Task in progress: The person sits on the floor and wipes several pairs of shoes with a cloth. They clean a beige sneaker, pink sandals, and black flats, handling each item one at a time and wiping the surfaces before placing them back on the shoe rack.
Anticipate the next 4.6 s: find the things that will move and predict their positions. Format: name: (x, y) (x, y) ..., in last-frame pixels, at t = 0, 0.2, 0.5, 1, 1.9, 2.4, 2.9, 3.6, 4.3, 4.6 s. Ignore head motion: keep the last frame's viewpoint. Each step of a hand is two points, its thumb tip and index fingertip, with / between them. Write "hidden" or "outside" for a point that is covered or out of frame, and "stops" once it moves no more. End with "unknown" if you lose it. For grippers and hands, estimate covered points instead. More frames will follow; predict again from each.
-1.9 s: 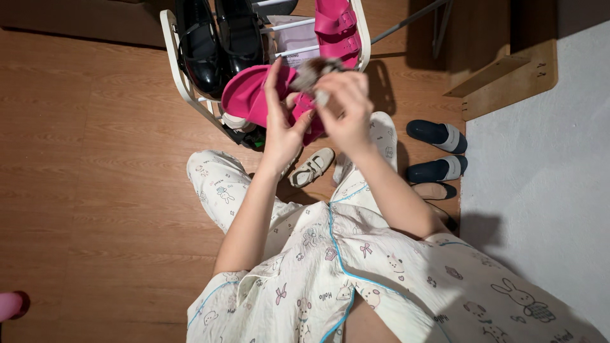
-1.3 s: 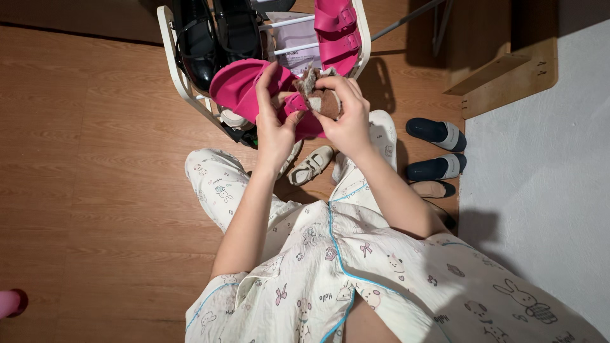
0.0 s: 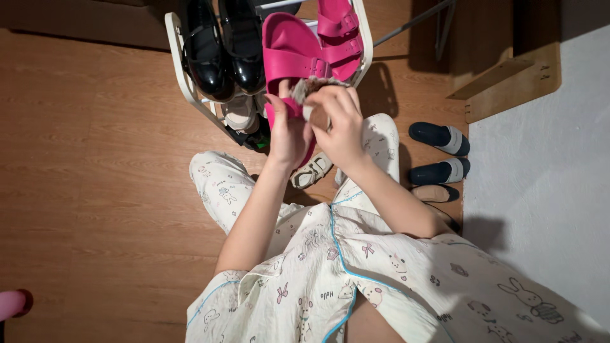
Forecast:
pink buckle sandal: (292, 86) (279, 88) (292, 86) (285, 78) (263, 95) (273, 96) (285, 102) (269, 111) (277, 117) (273, 114)
brown and cream striped cloth: (315, 98) (300, 123) (309, 78) (310, 92) (296, 138) (300, 121) (310, 112) (324, 98) (338, 85) (351, 100)
left hand: (266, 95)/(293, 69) (249, 98)/(274, 74) (280, 99)/(296, 80) (264, 98)/(289, 77) (217, 78)/(250, 46) (231, 79)/(260, 47) (232, 85)/(282, 59) (307, 106)/(307, 94) (322, 123)/(314, 100) (313, 118)/(308, 98)
right hand: (313, 116)/(311, 100) (302, 137)/(301, 125) (305, 101)/(309, 82) (312, 113)/(315, 96) (291, 154)/(292, 136) (293, 131)/(296, 116) (316, 114)/(322, 103) (323, 106)/(322, 92) (331, 92)/(339, 74) (359, 80)/(361, 72)

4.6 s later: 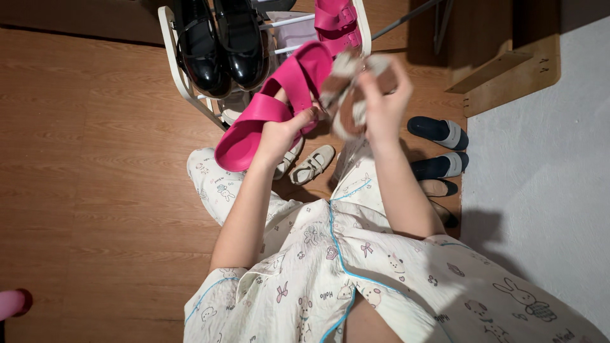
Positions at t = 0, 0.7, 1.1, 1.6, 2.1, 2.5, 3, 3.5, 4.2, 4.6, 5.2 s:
pink buckle sandal: (273, 107) (270, 120) (259, 118) (257, 108) (286, 95) (310, 66) (318, 65) (308, 75) (303, 76) (301, 86) (305, 77)
brown and cream striped cloth: (353, 93) (320, 94) (323, 106) (316, 134) (303, 110) (309, 96) (322, 104) (354, 73) (346, 89) (366, 62) (287, 84)
left hand: (313, 111)/(308, 91) (318, 139)/(320, 131) (314, 133)/(305, 126) (300, 119)/(276, 109) (289, 123)/(293, 111) (292, 108)/(298, 78) (278, 93)/(289, 92) (287, 96)/(301, 86) (275, 95)/(291, 94) (296, 110)/(298, 104) (308, 119)/(305, 113)
right hand: (361, 72)/(363, 64) (309, 103)/(319, 80) (318, 129)/(319, 84) (316, 128)/(315, 91) (307, 139)/(304, 89) (309, 112)/(312, 84) (329, 109)/(329, 86) (355, 60)/(358, 48) (336, 91)/(333, 85) (376, 59)/(376, 46) (313, 109)/(298, 96)

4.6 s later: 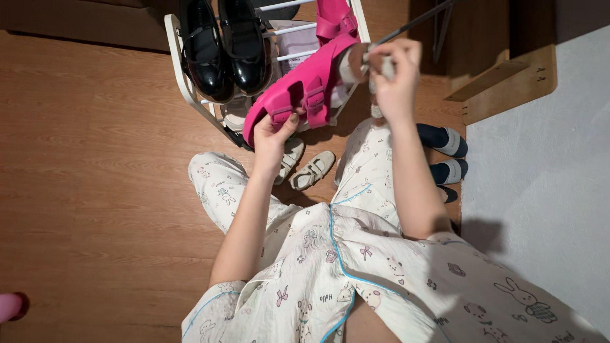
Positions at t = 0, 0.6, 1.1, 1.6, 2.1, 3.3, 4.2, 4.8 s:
pink buckle sandal: (300, 91) (304, 83) (304, 94) (288, 83) (303, 108) (274, 73) (282, 78) (285, 63)
brown and cream striped cloth: (364, 69) (286, 90) (368, 64) (345, 76) (363, 45) (306, 101) (314, 88) (299, 126)
left hand: (295, 115)/(297, 110) (307, 124)/(304, 119) (305, 125)/(304, 116) (283, 110)/(282, 98) (308, 141)/(310, 133) (252, 107)/(264, 100) (256, 105)/(277, 82) (230, 90)/(268, 67)
right hand: (374, 66)/(373, 53) (312, 114)/(297, 102) (377, 45)/(376, 39) (352, 75)/(362, 54) (356, 43)/(365, 43) (307, 98)/(312, 73) (312, 88)/(316, 62) (300, 131)/(294, 110)

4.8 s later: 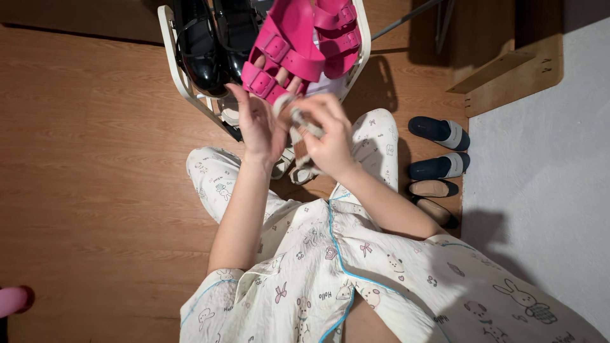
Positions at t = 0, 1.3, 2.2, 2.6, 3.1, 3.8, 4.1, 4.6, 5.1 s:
pink buckle sandal: (284, 57) (291, 78) (275, 116) (280, 116) (275, 115) (279, 116) stops
brown and cream striped cloth: (298, 122) (305, 90) (306, 103) (331, 106) (314, 110) (312, 111) (310, 119) (320, 110) (331, 106)
left hand: (228, 86)/(266, 62) (268, 119)/(295, 85) (305, 124)/(304, 106) (310, 117)/(305, 110) (302, 126)/(304, 114) (299, 127)/(304, 112) (303, 128)/(306, 113) (312, 117)/(305, 99) (310, 114)/(301, 105)
right hand: (299, 127)/(293, 106) (326, 90)/(300, 83) (319, 115)/(299, 102) (330, 90)/(320, 64) (334, 120)/(307, 104) (323, 114)/(312, 103) (321, 124)/(307, 113) (324, 111)/(315, 93) (329, 102)/(320, 89)

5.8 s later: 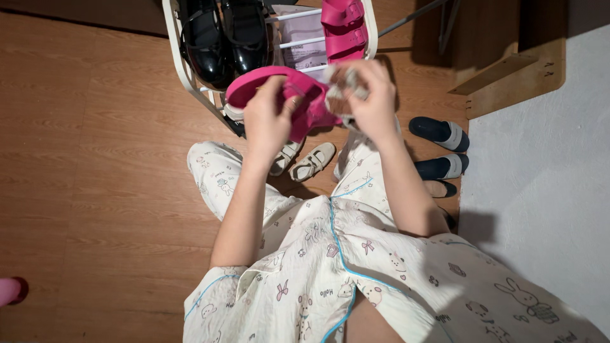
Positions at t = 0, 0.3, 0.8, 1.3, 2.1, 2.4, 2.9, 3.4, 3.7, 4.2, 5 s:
pink buckle sandal: (284, 98) (291, 102) (312, 88) (314, 92) (295, 77) (298, 47) (292, 18) stops
pink buckle sandal: (344, 27) (344, 27) (344, 27) (344, 27) (344, 27) (344, 27) (344, 27) (344, 27) (344, 27) (340, 63) (289, 86)
brown and cream striped cloth: (343, 95) (319, 93) (335, 92) (336, 86) (360, 92) (327, 141) (321, 91) (324, 98) (334, 84) (360, 99) (364, 62)
left hand: (298, 96)/(286, 78) (287, 89)/(286, 86) (268, 82)/(275, 79) (268, 84)/(277, 81) (257, 102)/(262, 88) (270, 83)/(278, 71) (279, 58)/(286, 45) (293, 59)/(294, 49) (298, 62)/(304, 59) (296, 65)/(284, 52) (314, 92)/(321, 90)
right hand: (344, 89)/(338, 66) (321, 103)/(318, 81) (319, 102)/(330, 85) (337, 94)/(335, 74) (354, 79)/(363, 64) (308, 137)/(304, 98) (325, 98)/(314, 73) (331, 76)/(335, 62) (348, 53)/(338, 49) (349, 96)/(351, 83) (361, 71)/(374, 39)

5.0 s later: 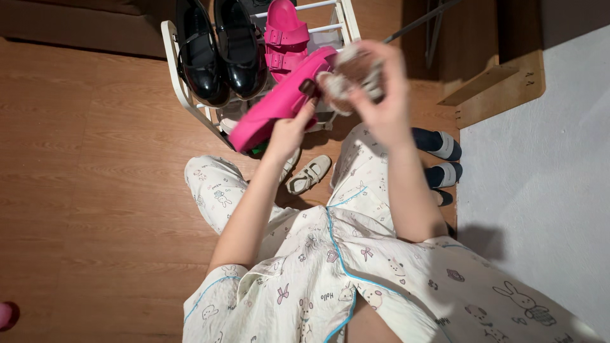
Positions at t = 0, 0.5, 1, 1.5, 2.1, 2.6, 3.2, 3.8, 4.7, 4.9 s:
pink buckle sandal: (284, 102) (286, 115) (286, 119) (282, 118) (277, 113) (271, 107) (273, 115) (280, 121) stops
brown and cream striped cloth: (351, 78) (326, 89) (325, 93) (312, 107) (304, 112) (315, 125) (316, 98) (321, 92) (339, 91) (310, 97)
left hand: (308, 107)/(314, 105) (320, 127)/(317, 112) (321, 127)/(319, 114) (311, 131)/(311, 116) (259, 106)/(306, 94) (230, 104)/(279, 78) (239, 106)/(290, 85) (254, 108)/(308, 90) (236, 110)/(292, 78) (236, 99)/(290, 69)
right hand: (348, 86)/(359, 58) (344, 92)/(325, 71) (344, 97)/(324, 78) (313, 105)/(305, 93) (311, 113)/(303, 88) (327, 118)/(322, 91) (318, 97)/(321, 83) (329, 95)/(328, 73) (343, 81)/(349, 58) (311, 107)/(308, 88)

